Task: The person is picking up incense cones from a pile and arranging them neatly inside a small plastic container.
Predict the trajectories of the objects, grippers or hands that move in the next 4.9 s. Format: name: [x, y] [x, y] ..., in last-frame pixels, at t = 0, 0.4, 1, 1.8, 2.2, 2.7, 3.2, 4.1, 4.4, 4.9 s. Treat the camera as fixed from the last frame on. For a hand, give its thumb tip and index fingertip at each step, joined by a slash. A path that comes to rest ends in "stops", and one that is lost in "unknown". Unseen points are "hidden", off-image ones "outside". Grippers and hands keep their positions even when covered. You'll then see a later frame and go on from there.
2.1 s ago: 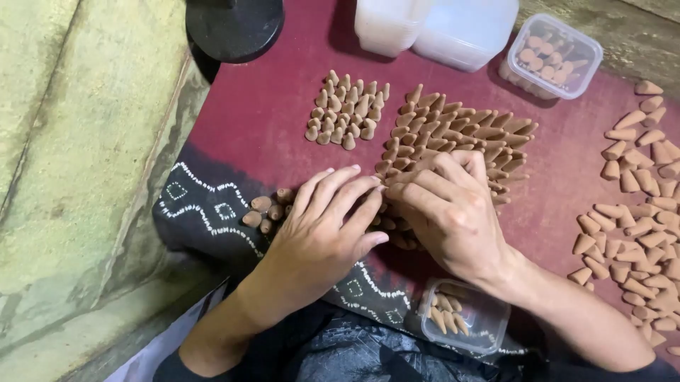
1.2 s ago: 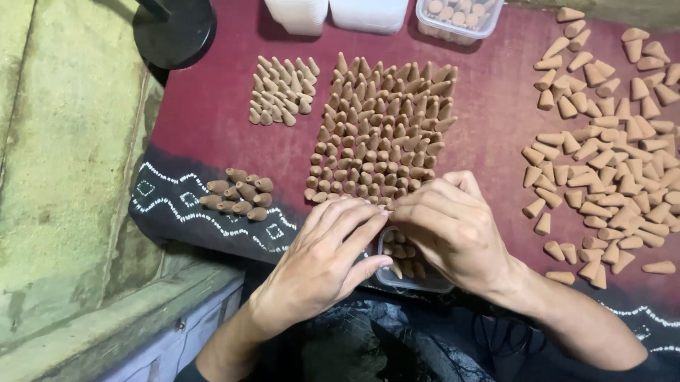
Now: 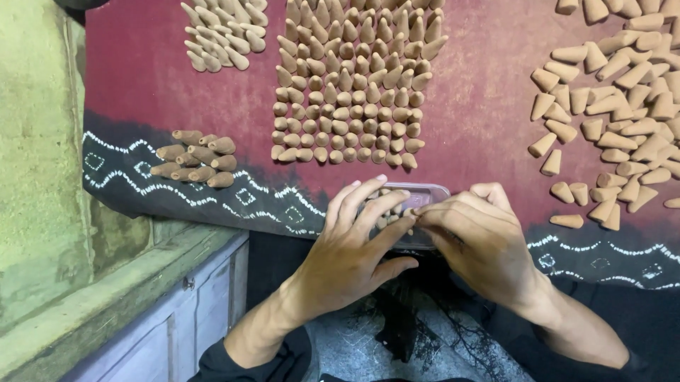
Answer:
light tan incense cone: [410, 213] [408, 211] [405, 209] [379, 191] hidden hidden hidden hidden hidden hidden
light tan incense cone: [238, 59] [238, 59] [238, 59] [238, 59] [238, 59] [238, 59] [241, 60] [237, 91] [277, 128] [379, 193]
left hand: [417, 262]/[413, 219] [416, 252]/[407, 215] [413, 250]/[403, 215] [358, 230]/[344, 183] [264, 145]/[231, 113] [233, 98]/[192, 60] [243, 97]/[202, 52] [232, 135]/[204, 90] [271, 166]/[252, 129] [369, 196]/[370, 190]
right hand: [419, 224]/[419, 221] [414, 216]/[415, 218] [409, 222]/[408, 215] [386, 202]/[390, 187] [327, 153]/[329, 140] [240, 89]/[234, 70] [264, 48]/[239, 42] [237, 96]/[237, 85] [279, 141]/[280, 127] [379, 206]/[386, 191]

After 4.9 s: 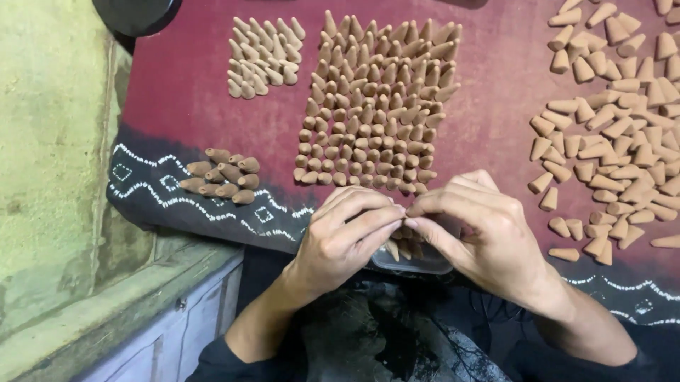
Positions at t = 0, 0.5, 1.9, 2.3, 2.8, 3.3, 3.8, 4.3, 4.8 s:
light tan incense cone: [406, 215] [441, 224] [419, 223] hidden hidden hidden hidden hidden hidden
light tan incense cone: [246, 89] [246, 89] [246, 89] [246, 89] [246, 89] [249, 90] [251, 92] [241, 92] [253, 137]
left hand: [399, 217]/[401, 212] [445, 241]/[437, 226] [413, 265]/[411, 209] [327, 208]/[315, 174] [228, 135]/[218, 106] [224, 94]/[214, 82] [227, 92]/[222, 89] [228, 93]/[211, 96] [240, 146]/[230, 135]
right hand: [406, 226]/[413, 213] [443, 234]/[444, 228] [433, 232]/[436, 215] [382, 220]/[383, 198] [307, 146]/[304, 135] [252, 97]/[255, 84] [255, 91]/[256, 84] [247, 102]/[245, 90] [258, 151]/[259, 137]

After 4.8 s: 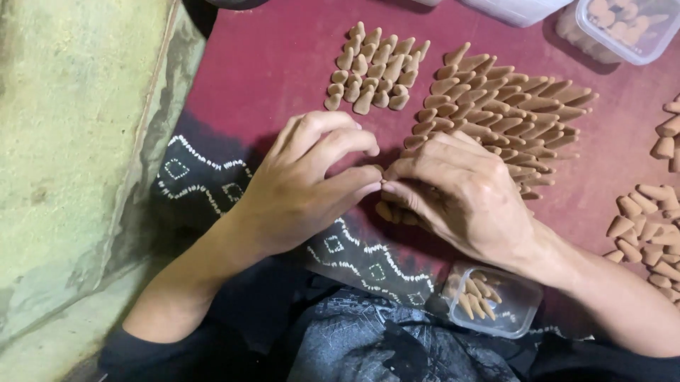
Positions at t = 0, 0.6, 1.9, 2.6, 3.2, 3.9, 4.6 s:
light tan incense cone: [382, 175] [493, 302] [524, 285] [522, 294] hidden hidden hidden
left hand: [381, 192]/[369, 175] [494, 312]/[493, 312] [541, 323]/[541, 289] [511, 314]/[510, 277] [340, 143]/[325, 133] [316, 108]/[314, 89] [315, 108]/[315, 88]
right hand: [389, 194]/[389, 176] [504, 326]/[498, 305] [533, 300]/[541, 282] [539, 296]/[549, 283] [421, 219]/[426, 199] [336, 101]/[338, 86] [344, 92]/[329, 76]

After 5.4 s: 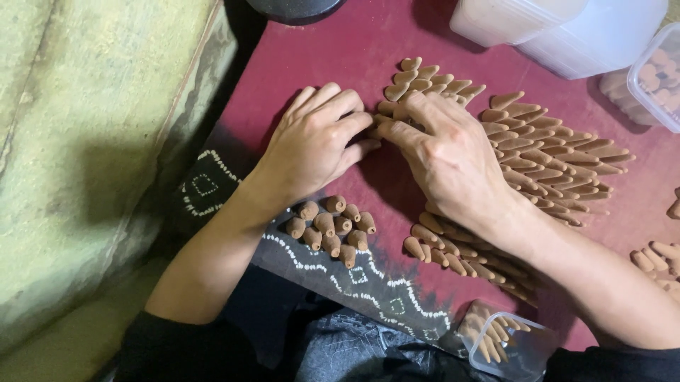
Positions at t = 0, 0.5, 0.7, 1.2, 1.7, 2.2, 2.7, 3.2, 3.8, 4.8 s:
light tan incense cone: [375, 131] [370, 129] [365, 130] [389, 176] [442, 264] [530, 342] [553, 359] [524, 331] [511, 325] [524, 331]
left hand: [373, 139]/[366, 124] [374, 143]/[366, 127] [372, 150]/[362, 130] [375, 196]/[378, 185] [453, 293]/[466, 280] [547, 371]/[547, 346] outside/[564, 365] [538, 366]/[541, 355] [548, 361]/[540, 352] [542, 367]/[534, 353]
right hand: [395, 130]/[383, 123] [388, 133]/[381, 126] [380, 139]/[379, 129] [425, 199]/[420, 201] [487, 289]/[482, 288] outside/[570, 367] outside/[577, 381] [559, 378]/[554, 377] [551, 360]/[561, 365] [559, 377]/[548, 359]

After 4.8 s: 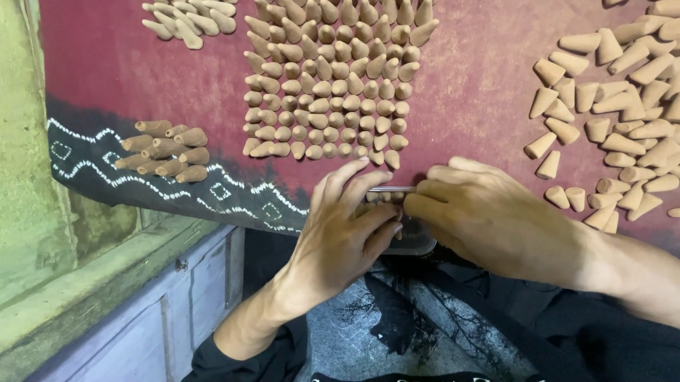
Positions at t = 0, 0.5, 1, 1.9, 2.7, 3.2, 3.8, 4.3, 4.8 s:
left hand: [399, 226]/[394, 214] [401, 227]/[399, 209] [413, 238]/[403, 214] [425, 219]/[420, 216] [409, 227]/[405, 213] [408, 223]/[416, 184] [411, 222]/[417, 167] [394, 219]/[390, 212] [395, 216]/[389, 215]
right hand: [420, 232]/[408, 216] [419, 225]/[416, 225] [455, 221]/[430, 194] [454, 226]/[422, 188] [455, 224]/[432, 196] [453, 225]/[431, 198] [454, 225]/[428, 196] [437, 227]/[424, 206] [435, 230]/[413, 202]

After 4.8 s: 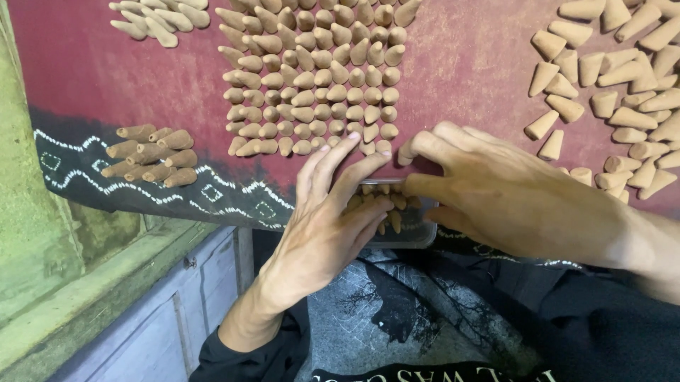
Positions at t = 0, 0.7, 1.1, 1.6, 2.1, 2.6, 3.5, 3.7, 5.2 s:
left hand: [388, 212]/[382, 211] [372, 209]/[367, 204] [372, 205]/[365, 202] [374, 212]/[366, 204] [361, 216]/[352, 194] [354, 213]/[346, 208] [346, 206]/[347, 204] [356, 215]/[355, 197] [352, 224]/[343, 214]
right hand: [431, 224]/[407, 195] [422, 227]/[411, 207] [421, 226]/[405, 204] [424, 227]/[396, 202] [429, 224]/[406, 197] [426, 226]/[407, 199] [422, 227]/[402, 202] [424, 228]/[402, 211] [413, 222]/[363, 214]

